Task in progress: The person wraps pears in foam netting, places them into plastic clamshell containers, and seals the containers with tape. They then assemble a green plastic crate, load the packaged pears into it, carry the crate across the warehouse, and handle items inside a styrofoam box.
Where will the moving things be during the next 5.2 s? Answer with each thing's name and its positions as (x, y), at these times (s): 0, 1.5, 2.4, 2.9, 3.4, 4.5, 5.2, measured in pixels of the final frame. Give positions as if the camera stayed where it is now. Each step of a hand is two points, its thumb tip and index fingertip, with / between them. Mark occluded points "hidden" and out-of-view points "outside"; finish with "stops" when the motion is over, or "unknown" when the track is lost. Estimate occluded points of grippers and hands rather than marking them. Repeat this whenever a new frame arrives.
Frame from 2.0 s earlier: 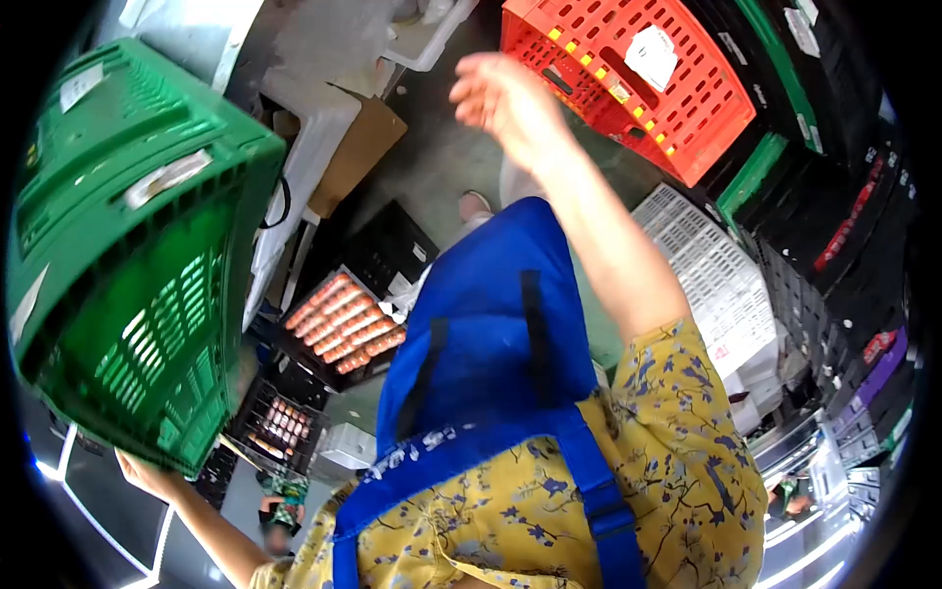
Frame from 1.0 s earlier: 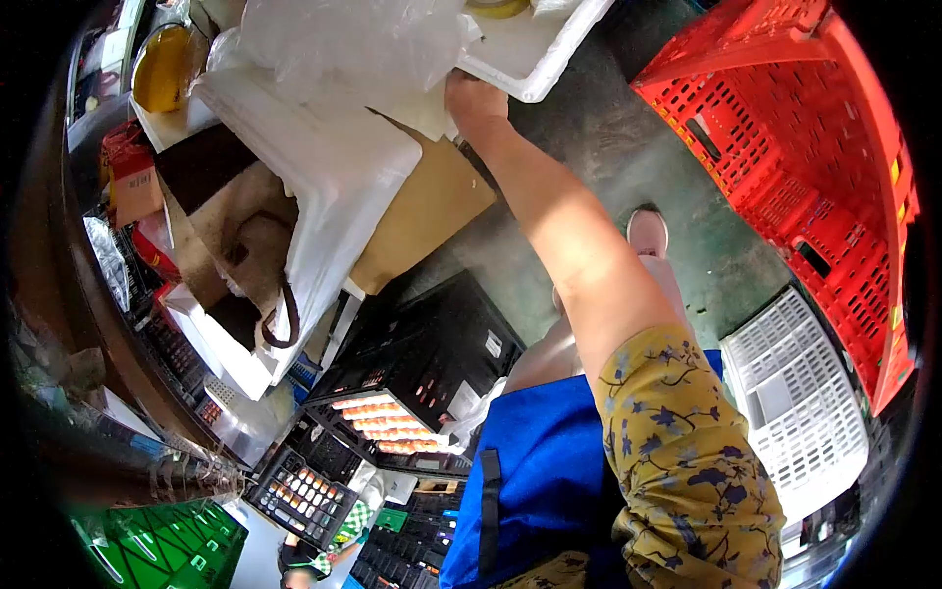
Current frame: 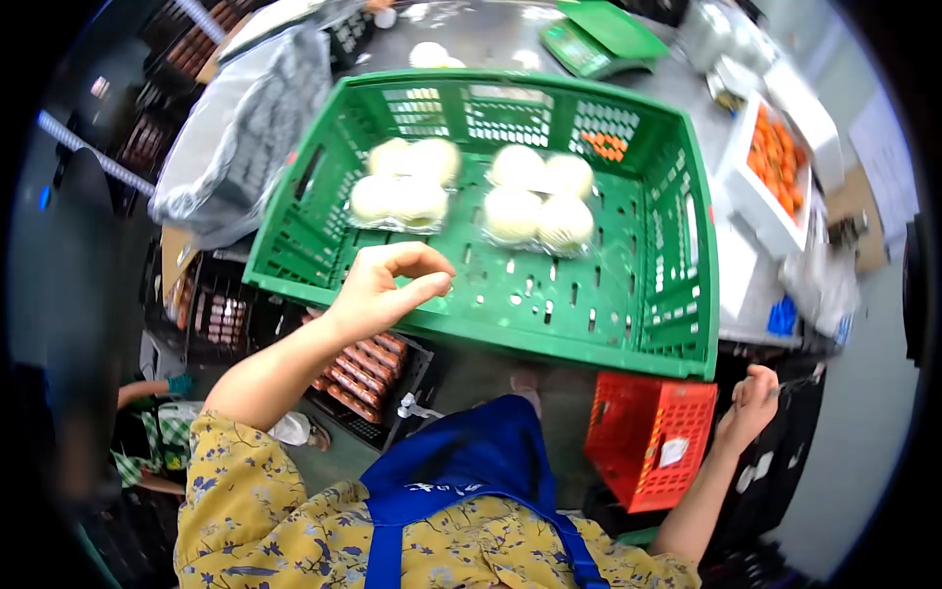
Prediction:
green plastic crate: (500, 243) (286, 419) (199, 481) (188, 492) (188, 424) (109, 375) (160, 409)
clamshell pack of netted pears: (403, 183) (220, 390) (159, 467) (168, 503) (171, 480) (105, 418) (151, 430)
clamshell pack of netted pears: (539, 197) (282, 381) (172, 403) (170, 417) (183, 371) (109, 362) (155, 386)
small black cutting tool: (792, 384) hidden hidden hidden (196, 150) (112, 274) hidden
left hand: (431, 268)/(433, 264) (161, 386)/(168, 394) (121, 489)/(130, 495) (137, 538)/(154, 548) (132, 529)/(148, 541) (100, 455)/(108, 462) (136, 460)/(146, 464)
right hand: (760, 370)/(750, 368) (531, 232)/(518, 244) (149, 273)/(165, 282) (151, 211)/(161, 238) (193, 183)/(191, 211) (116, 284)/(122, 294) (170, 319)/(173, 327)

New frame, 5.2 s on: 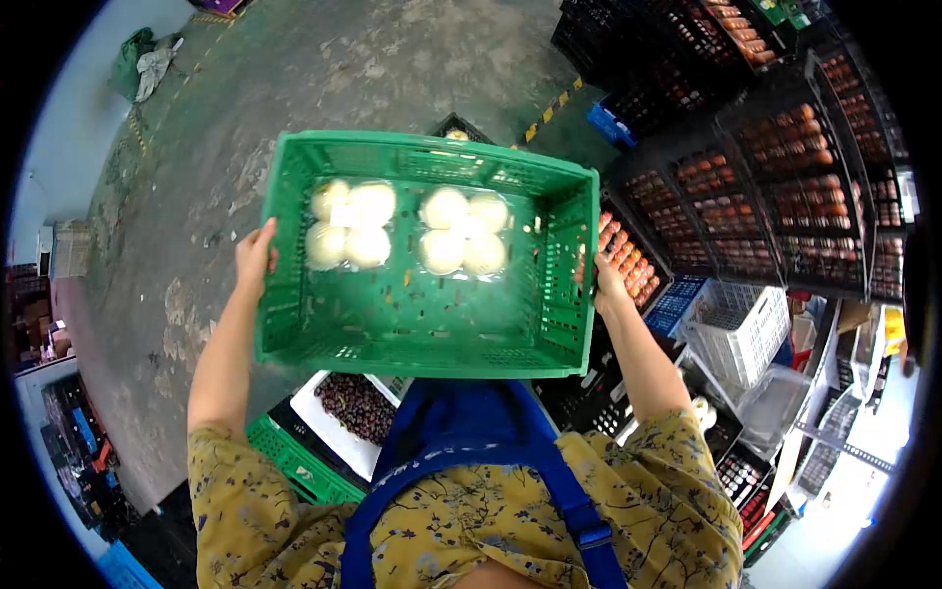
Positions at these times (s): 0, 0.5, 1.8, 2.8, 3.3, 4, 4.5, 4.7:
green plastic crate: (430, 258) (436, 254) (317, 178) hidden hidden hidden hidden hidden
clamshell pack of netted pears: (350, 224) (398, 212) (308, 162) hidden hidden hidden hidden hidden
clamshell pack of netted pears: (464, 231) (473, 243) (328, 170) hidden hidden hidden hidden hidden
small black cutting tool: hidden hidden (259, 230) outside outside outside outside outside
left hand: (271, 220)/(273, 236) (348, 192)/(344, 205) (230, 236)/(241, 242) outside outside outside outside outside
right hand: (596, 250)/(582, 254) (565, 297)/(557, 297) (247, 239)/(245, 256) outside outside outside outside outside

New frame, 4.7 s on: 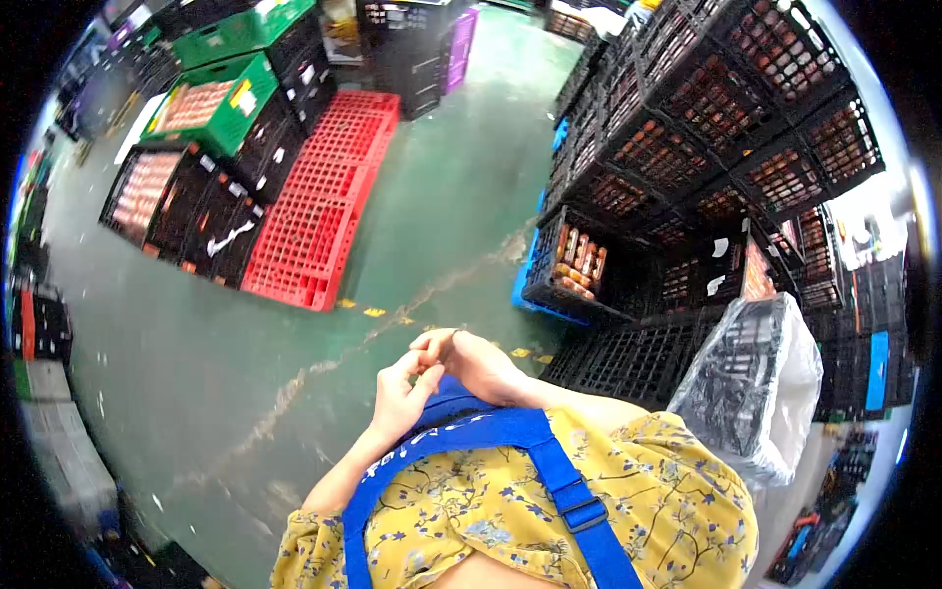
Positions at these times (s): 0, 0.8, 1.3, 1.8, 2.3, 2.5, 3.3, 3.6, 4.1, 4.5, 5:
small black cutting tool: (512, 329) (536, 41) outside outside outside outside (615, 27) (615, 30) (626, 45) (636, 58) (646, 74)
white styrofoam box: hidden hidden hidden (664, 68) (664, 68) (664, 68) (663, 78) (658, 75) (652, 84) stops
left hand: (435, 370)/(436, 363) (451, 14)/(454, 16) outside outside (635, 9)/(635, 12) (643, 30)/(644, 33) (654, 77)/(659, 80) (644, 70)/(648, 73) (656, 81)/(659, 88) (647, 78)/(663, 86) (667, 79)/(674, 82)
right hand: (459, 328)/(441, 357) (523, 41)/(525, 43) outside outside outside outside/(616, 0) (615, 26)/(615, 27) (615, 28)/(615, 29) (626, 43)/(626, 45) (646, 65)/(654, 68) (644, 73)/(649, 75)

